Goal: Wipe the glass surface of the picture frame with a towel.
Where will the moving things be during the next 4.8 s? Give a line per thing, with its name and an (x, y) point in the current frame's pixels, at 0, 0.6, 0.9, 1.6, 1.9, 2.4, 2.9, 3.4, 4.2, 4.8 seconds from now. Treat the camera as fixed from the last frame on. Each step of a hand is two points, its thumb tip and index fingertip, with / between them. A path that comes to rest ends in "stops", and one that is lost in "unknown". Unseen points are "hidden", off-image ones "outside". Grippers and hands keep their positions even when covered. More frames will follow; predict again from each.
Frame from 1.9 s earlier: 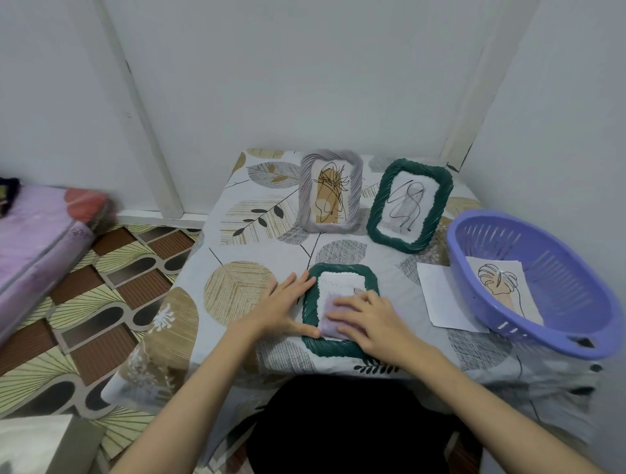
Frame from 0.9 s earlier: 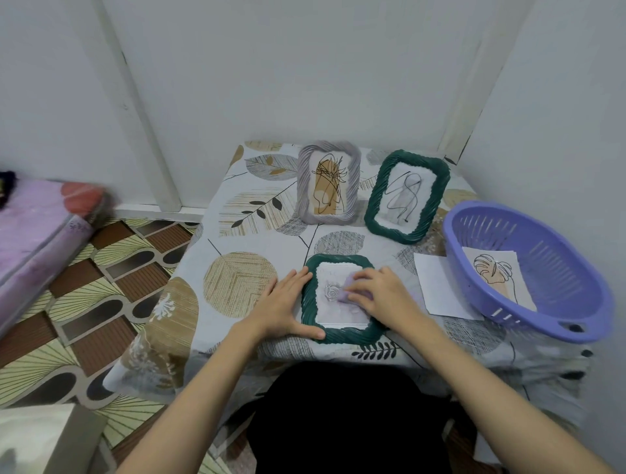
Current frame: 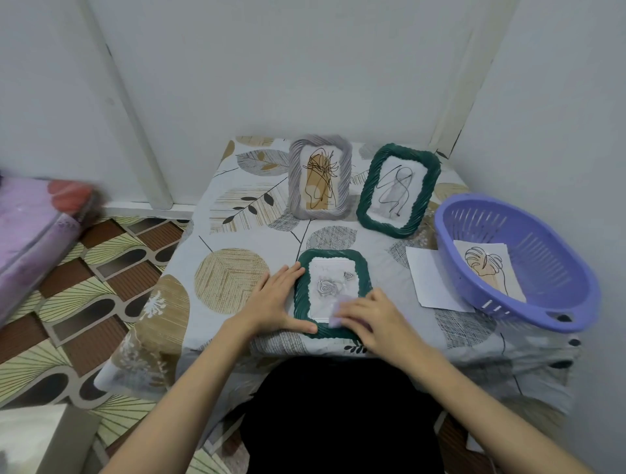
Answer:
green picture frame with rose drawing: (333, 292) (335, 293) (335, 292) (333, 292) (332, 292) (334, 294) (334, 294) (334, 293) (339, 269) (340, 265)
lilac towel: (340, 314) (346, 270) (348, 269) (339, 296) (351, 303) (378, 297) (272, 271) (228, 282) (239, 280) (239, 280)
left hand: (320, 331)/(306, 265) (320, 334)/(306, 266) (319, 333)/(306, 266) (316, 330)/(302, 262) (316, 331)/(303, 263) (330, 321)/(312, 260) (257, 277)/(272, 245) (295, 275)/(281, 252) (319, 266)/(311, 218) (318, 262)/(307, 211)
right hand: (337, 317)/(331, 318) (336, 267)/(339, 265) (345, 272)/(351, 261) (311, 299)/(304, 294) (345, 309)/(339, 302) (378, 293)/(372, 268) (333, 288)/(335, 254) (362, 292)/(366, 266) (368, 289)/(410, 226) (357, 244)/(396, 177)

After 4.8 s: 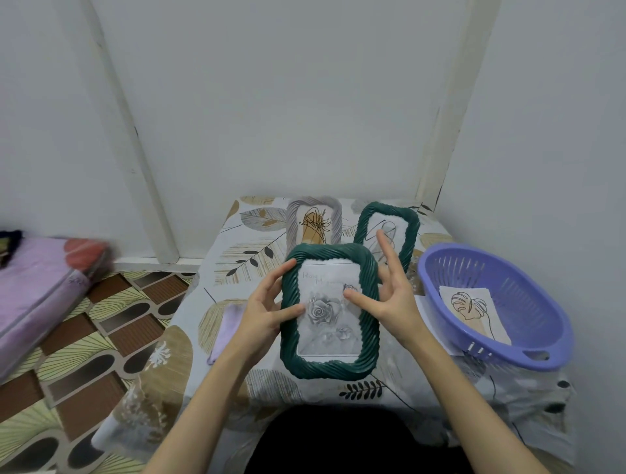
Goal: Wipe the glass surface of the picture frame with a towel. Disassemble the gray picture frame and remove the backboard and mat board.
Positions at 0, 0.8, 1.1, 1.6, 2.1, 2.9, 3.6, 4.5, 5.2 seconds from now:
green picture frame with rose drawing: (330, 311) (245, 233) (242, 235) stops
gray picture frame: (314, 225) (314, 225) (314, 225) (314, 225) (314, 225) (314, 237) (345, 290) (345, 349) (338, 351)
brown backboard: hidden hidden hidden hidden hidden hidden (316, 304) (344, 348) (339, 349)
paper with ochre line drawing: (314, 226) (314, 226) (314, 226) (314, 226) (314, 226) (315, 239) hidden hidden hidden
left hand: (310, 309)/(299, 263) (226, 236)/(219, 204) (224, 239)/(218, 206) (224, 243)/(217, 211) (223, 233)/(210, 206) (296, 245)/(290, 204) (342, 305)/(328, 264) (343, 353)/(315, 304) (333, 332)/(317, 313)
right hand: (343, 291)/(373, 234) (263, 218)/(256, 191) (261, 222)/(254, 196) (260, 224)/(250, 200) (270, 218)/(266, 192) (331, 240)/(337, 204) (346, 269)/(361, 248) (343, 323)/(370, 292) (343, 335)/(360, 310)

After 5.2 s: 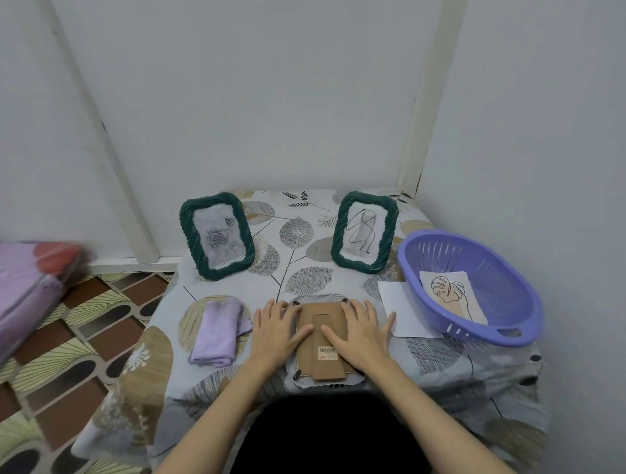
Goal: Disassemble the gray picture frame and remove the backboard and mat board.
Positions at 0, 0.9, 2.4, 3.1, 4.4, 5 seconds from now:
gray picture frame: (322, 341) (323, 340) (324, 326) (323, 324) (311, 329) (302, 329)
brown backboard: (322, 339) (323, 338) (324, 326) (322, 320) (374, 322) (358, 325)
left hand: (315, 322)/(300, 305) (310, 348)/(293, 304) (298, 331)/(291, 314) (293, 333)/(297, 317) (290, 344)/(285, 329) (282, 338)/(268, 333)
right hand: (325, 325)/(342, 299) (324, 359)/(348, 306) (335, 327)/(349, 306) (310, 322)/(327, 315) (369, 335)/(383, 310) (345, 339)/(358, 317)

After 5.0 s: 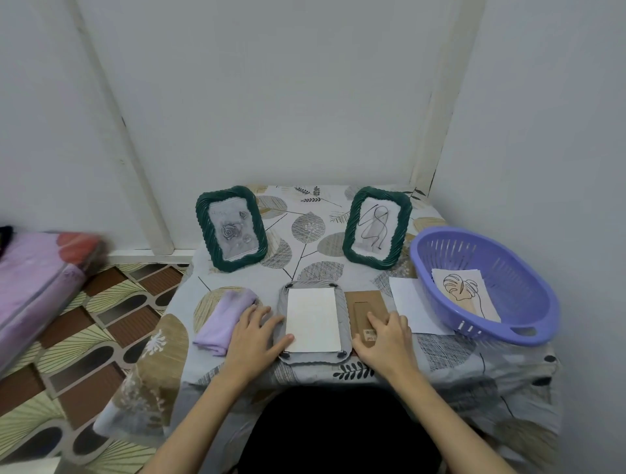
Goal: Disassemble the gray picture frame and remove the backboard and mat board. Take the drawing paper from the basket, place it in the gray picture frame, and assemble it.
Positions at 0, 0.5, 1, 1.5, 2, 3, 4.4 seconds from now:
paper with ochre line drawing: (313, 320) (305, 319) (305, 316) (300, 313) (301, 276) (417, 295) (413, 307)
purple plastic basket: (484, 284) (484, 284) (484, 284) (484, 284) (484, 284) (509, 273) (479, 284)
left hand: (293, 329)/(280, 325) (300, 326)/(278, 304) (298, 315)/(282, 302) (284, 314)/(277, 311) (280, 278)/(275, 278) (407, 302)/(398, 283) (431, 282)/(419, 253)
right hand: (356, 333)/(369, 311) (331, 332)/(339, 308) (323, 340)/(329, 313) (323, 341)/(330, 312) (381, 295)/(388, 268) (471, 269)/(468, 254) (453, 313)/(478, 292)

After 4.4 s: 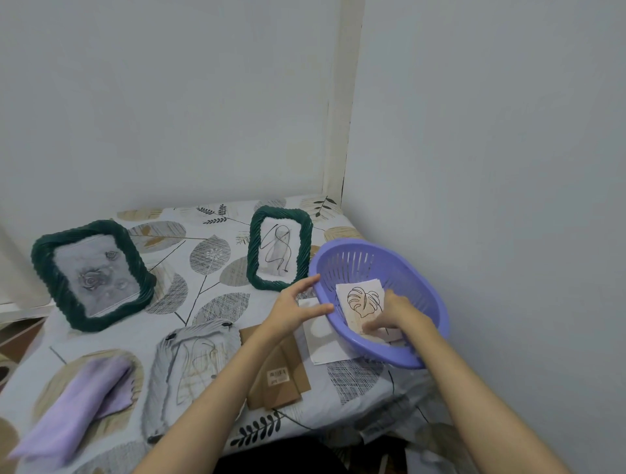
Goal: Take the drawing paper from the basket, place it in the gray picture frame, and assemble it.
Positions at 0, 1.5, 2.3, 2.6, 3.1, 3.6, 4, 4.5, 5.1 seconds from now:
brown backboard: (275, 366) (275, 366) (275, 366) (275, 366) (275, 366) (275, 366) (275, 366) (266, 361) (203, 383)
paper with leaf drawing: (365, 308) (233, 323) (202, 380) (198, 383) (198, 382) (198, 383) (198, 384) (203, 381) (175, 395)
left hand: (332, 307)/(320, 276) (209, 336)/(208, 315) (173, 404)/(175, 368) (184, 420)/(178, 360) (178, 428)/(180, 361) (176, 427)/(182, 361) (170, 432)/(181, 361) (186, 422)/(181, 361) (170, 432)/(181, 360)
right hand: (362, 331)/(385, 303) (258, 340)/(249, 317) (223, 393)/(223, 366) (222, 397)/(225, 372) (206, 387)/(210, 357) (205, 390)/(209, 359) (206, 389)/(210, 358) (256, 366)/(284, 346) (194, 386)/(210, 351)

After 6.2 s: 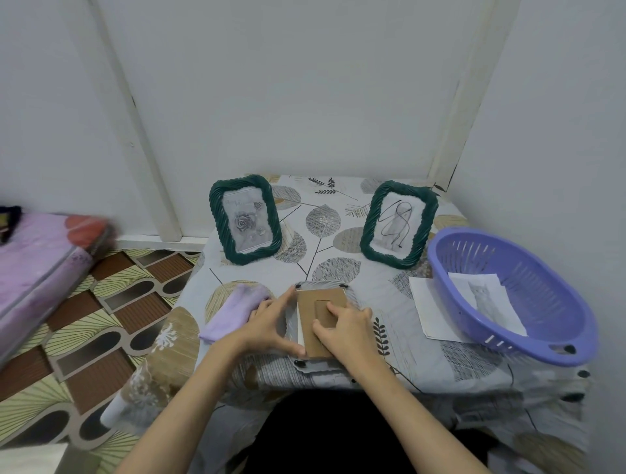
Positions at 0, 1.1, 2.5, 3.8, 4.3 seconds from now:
left hand: (308, 356)/(296, 287) (310, 343)/(302, 300) (321, 367)/(311, 299) (305, 330)/(305, 306) (296, 331)/(304, 308)
right hand: (314, 317)/(329, 300) (318, 317)/(333, 299) (361, 341)/(344, 306) (359, 325)/(351, 304) (348, 315)/(351, 308)

